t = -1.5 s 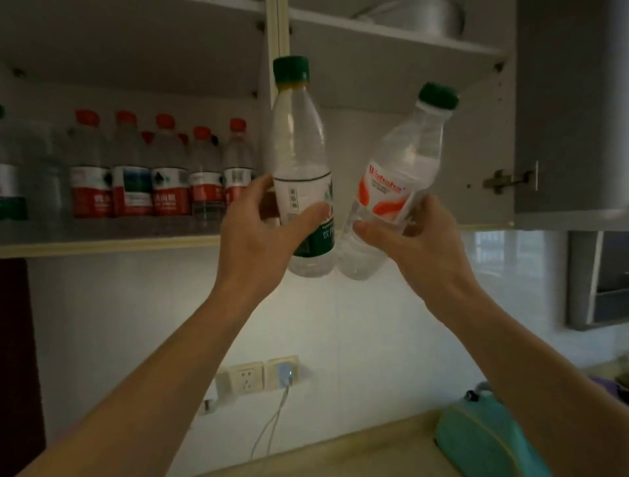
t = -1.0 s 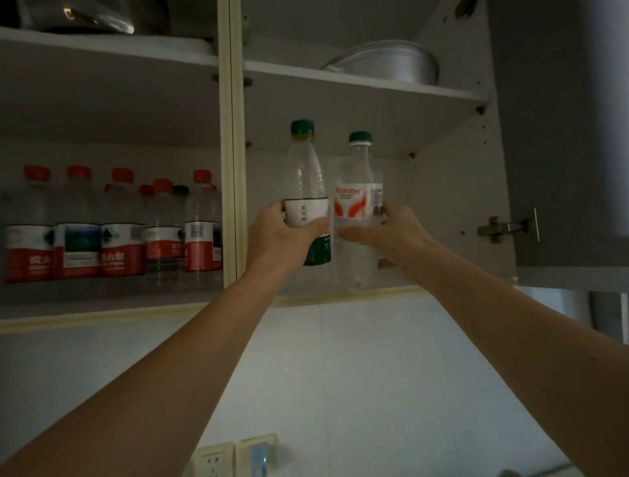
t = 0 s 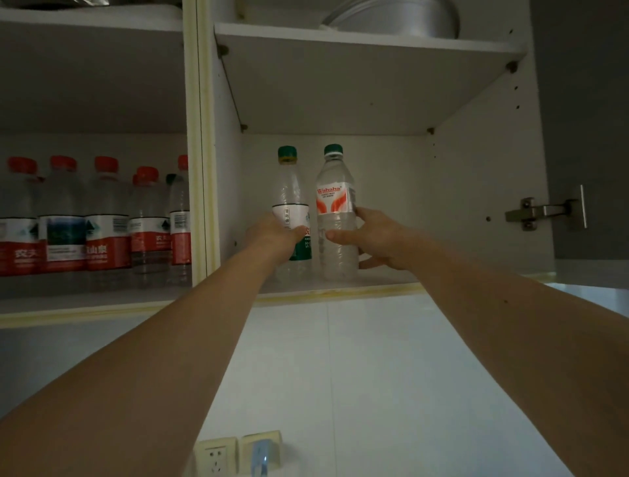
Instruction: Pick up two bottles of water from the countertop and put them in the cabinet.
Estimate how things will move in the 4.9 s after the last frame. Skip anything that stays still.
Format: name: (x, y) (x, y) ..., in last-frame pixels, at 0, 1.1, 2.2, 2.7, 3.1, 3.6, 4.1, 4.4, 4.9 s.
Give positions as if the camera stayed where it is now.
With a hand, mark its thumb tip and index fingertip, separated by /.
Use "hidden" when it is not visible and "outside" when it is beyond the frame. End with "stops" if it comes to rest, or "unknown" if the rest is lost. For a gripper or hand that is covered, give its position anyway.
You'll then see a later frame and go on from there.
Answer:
left hand: (307, 226)/(294, 227) outside outside outside outside outside outside outside outside
right hand: (325, 234)/(332, 218) outside outside outside outside outside outside outside outside

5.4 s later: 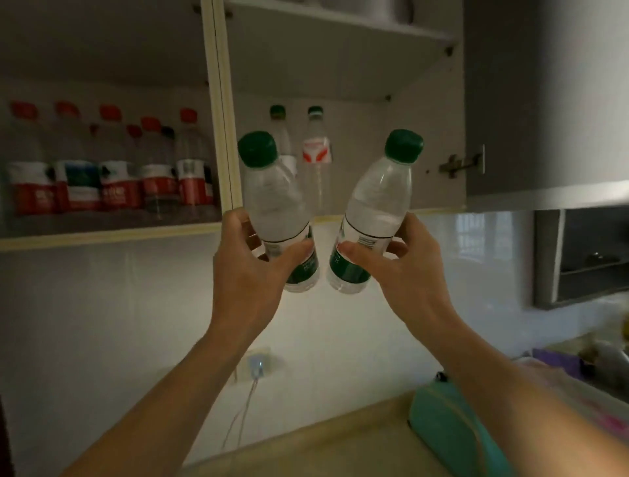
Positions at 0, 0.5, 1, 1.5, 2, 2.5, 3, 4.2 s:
green-label water bottle: (280, 214) (314, 132) (314, 148) (315, 156) (322, 160) (332, 153) stops
green-label water bottle: (374, 213) (381, 138) (366, 153) (356, 158) (350, 161) stops
left hand: (309, 244)/(266, 211) (337, 136)/(304, 126) (326, 162)/(306, 146) (324, 178)/(304, 152) (328, 180)/(312, 166) (334, 170)/(323, 167) (334, 374)/(325, 377) outside
right hand: (346, 246)/(374, 212) (368, 146)/(377, 136) (356, 157)/(363, 148) (348, 182)/(357, 168) (340, 190)/(346, 181) (374, 179)/(376, 165) (366, 402)/(360, 396) outside

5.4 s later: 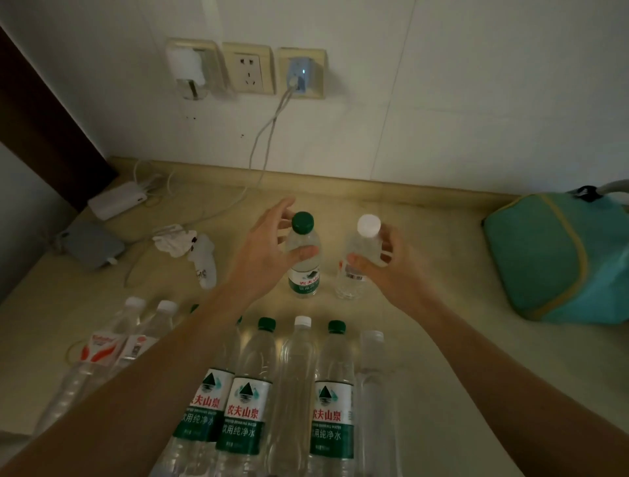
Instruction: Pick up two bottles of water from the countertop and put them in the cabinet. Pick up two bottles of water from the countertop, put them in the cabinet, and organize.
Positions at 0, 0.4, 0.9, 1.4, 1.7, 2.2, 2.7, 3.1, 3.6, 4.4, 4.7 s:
green-label water bottle: (304, 258) (305, 253) (274, 230) hidden hidden hidden hidden hidden hidden hidden hidden
red-label bottle with white cap: (359, 259) (358, 257) (367, 239) hidden hidden hidden hidden hidden hidden hidden hidden
left hand: (319, 247)/(297, 202) (325, 276)/(297, 237) (314, 253)/(283, 209) unknown
right hand: (348, 256)/(367, 226) (341, 289)/(359, 252) (342, 267)/(376, 231) unknown

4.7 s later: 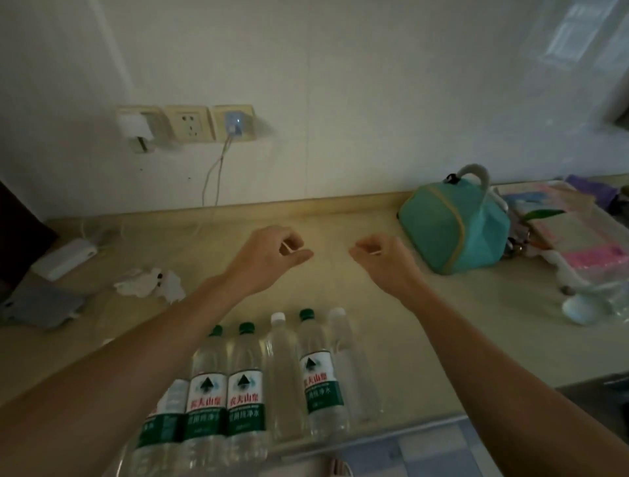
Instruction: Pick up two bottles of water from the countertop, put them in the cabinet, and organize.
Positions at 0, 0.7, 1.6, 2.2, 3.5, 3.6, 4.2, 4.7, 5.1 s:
green-label water bottle: (318, 372) (316, 378) (327, 260) (320, 260) hidden hidden hidden outside outside
clear unlabeled bottle: (354, 366) (354, 368) (367, 262) (363, 264) hidden hidden hidden outside outside
left hand: (311, 251)/(302, 248) (318, 317)/(310, 313) (333, 241)/(334, 225) (337, 284)/(314, 252) outside unknown
right hand: (351, 247)/(354, 247) (328, 317)/(337, 322) (361, 252)/(370, 230) (352, 290)/(361, 262) outside unknown

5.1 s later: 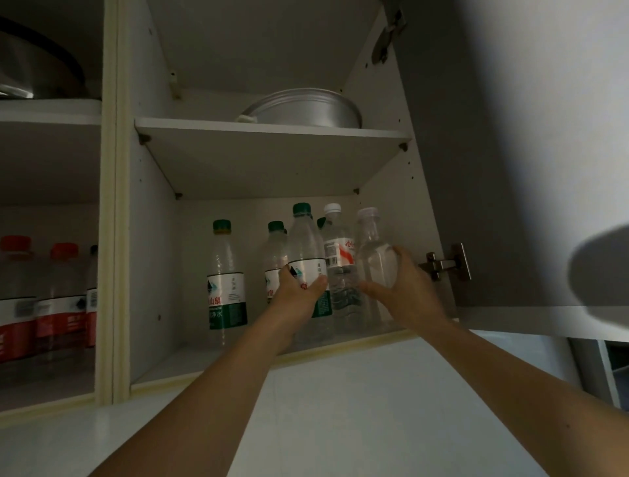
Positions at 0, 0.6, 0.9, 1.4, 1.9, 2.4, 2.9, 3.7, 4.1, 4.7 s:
green-label bottle with yellow neck ring: (226, 283) (226, 283) (226, 283) (221, 284) (203, 287) (202, 287) (198, 290) (197, 287) stops
green-label water bottle: (276, 275) (276, 275) (276, 275) (275, 276) (242, 283) (233, 285) (226, 287) (226, 287) (230, 281) (230, 281)
green-label water bottle: (308, 273) (324, 273) stops
left hand: (324, 275)/(299, 263) (323, 270)/(307, 253) (255, 260)/(221, 223) (239, 289)/(199, 246) (222, 320)/(211, 245) (209, 327)/(213, 244) (200, 317)/(201, 253) (209, 316)/(200, 262) (230, 293)/(216, 285) (339, 272)/(309, 249)
right hand: (354, 283)/(383, 249) (353, 276)/(369, 235) (271, 277)/(274, 243) (261, 289)/(291, 251) (236, 306)/(245, 296) (231, 308)/(236, 298) (223, 309)/(229, 296) (228, 300)/(236, 293) (270, 249)/(265, 239) (341, 270)/(353, 241)

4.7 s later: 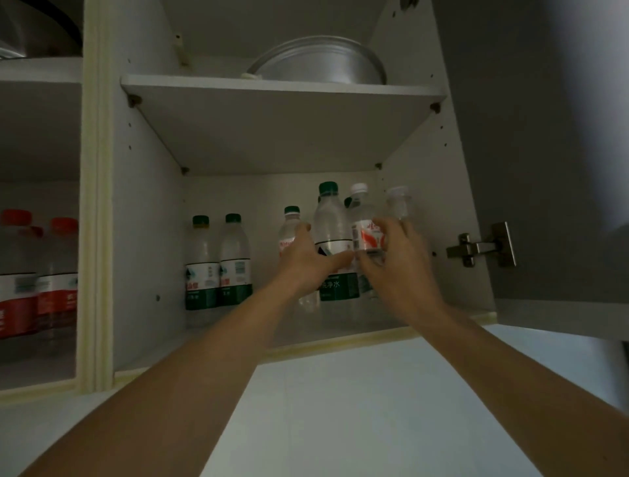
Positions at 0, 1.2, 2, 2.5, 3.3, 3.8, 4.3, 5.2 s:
green-label water bottle: hidden (326, 259) (346, 256) (347, 251) (347, 251) (347, 251) (347, 251) (347, 259)
green-label water bottle: (334, 256) (267, 258) (253, 262) (253, 265) (264, 265) (266, 266) (264, 266) (266, 260)
left hand: (353, 254)/(321, 228) (284, 266)/(270, 236) (270, 268)/(257, 239) (272, 278)/(237, 202) (271, 289)/(272, 224) (273, 288)/(270, 224) (274, 288)/(267, 226) (354, 217)/(341, 230)
right hand: (356, 252)/(370, 218) (326, 269)/(327, 223) (336, 300)/(331, 271) (295, 268)/(293, 239) (289, 275)/(304, 227) (288, 273)/(304, 234) (287, 273)/(292, 263) (364, 263)/(378, 225)

